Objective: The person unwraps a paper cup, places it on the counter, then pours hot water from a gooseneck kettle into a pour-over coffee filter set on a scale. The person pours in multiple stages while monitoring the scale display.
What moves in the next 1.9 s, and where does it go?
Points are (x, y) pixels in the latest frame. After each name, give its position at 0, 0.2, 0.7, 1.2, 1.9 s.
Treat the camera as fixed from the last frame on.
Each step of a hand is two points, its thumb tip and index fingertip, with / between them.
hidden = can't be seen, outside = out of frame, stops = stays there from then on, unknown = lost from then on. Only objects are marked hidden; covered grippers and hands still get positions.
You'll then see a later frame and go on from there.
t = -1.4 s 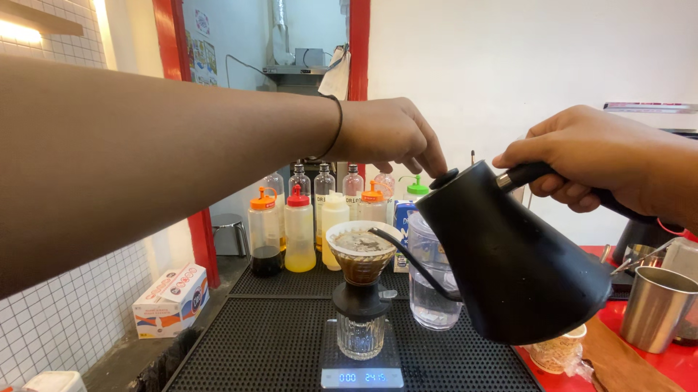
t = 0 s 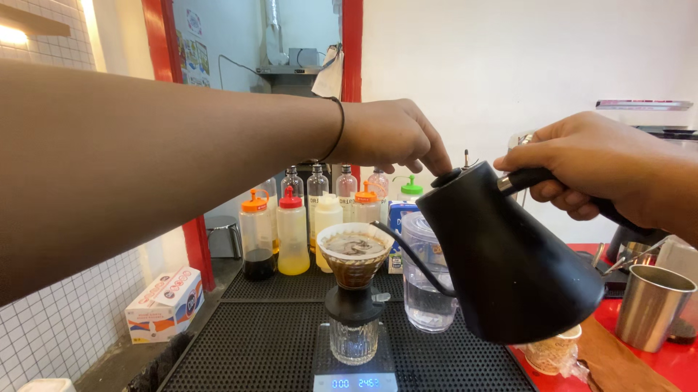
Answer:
black gooseneck kettle: (507, 259) (499, 277) (485, 304) (480, 358) (476, 357)
left hand: (407, 155)/(447, 177) (414, 166)/(450, 185) (377, 112)/(412, 125) (296, 259)/(324, 268) (269, 360)/(296, 364)
right hand: (505, 164)/(520, 190) (507, 178)/(520, 204) (561, 252)/(568, 275) (545, 339)/(555, 350) (537, 333)/(543, 344)

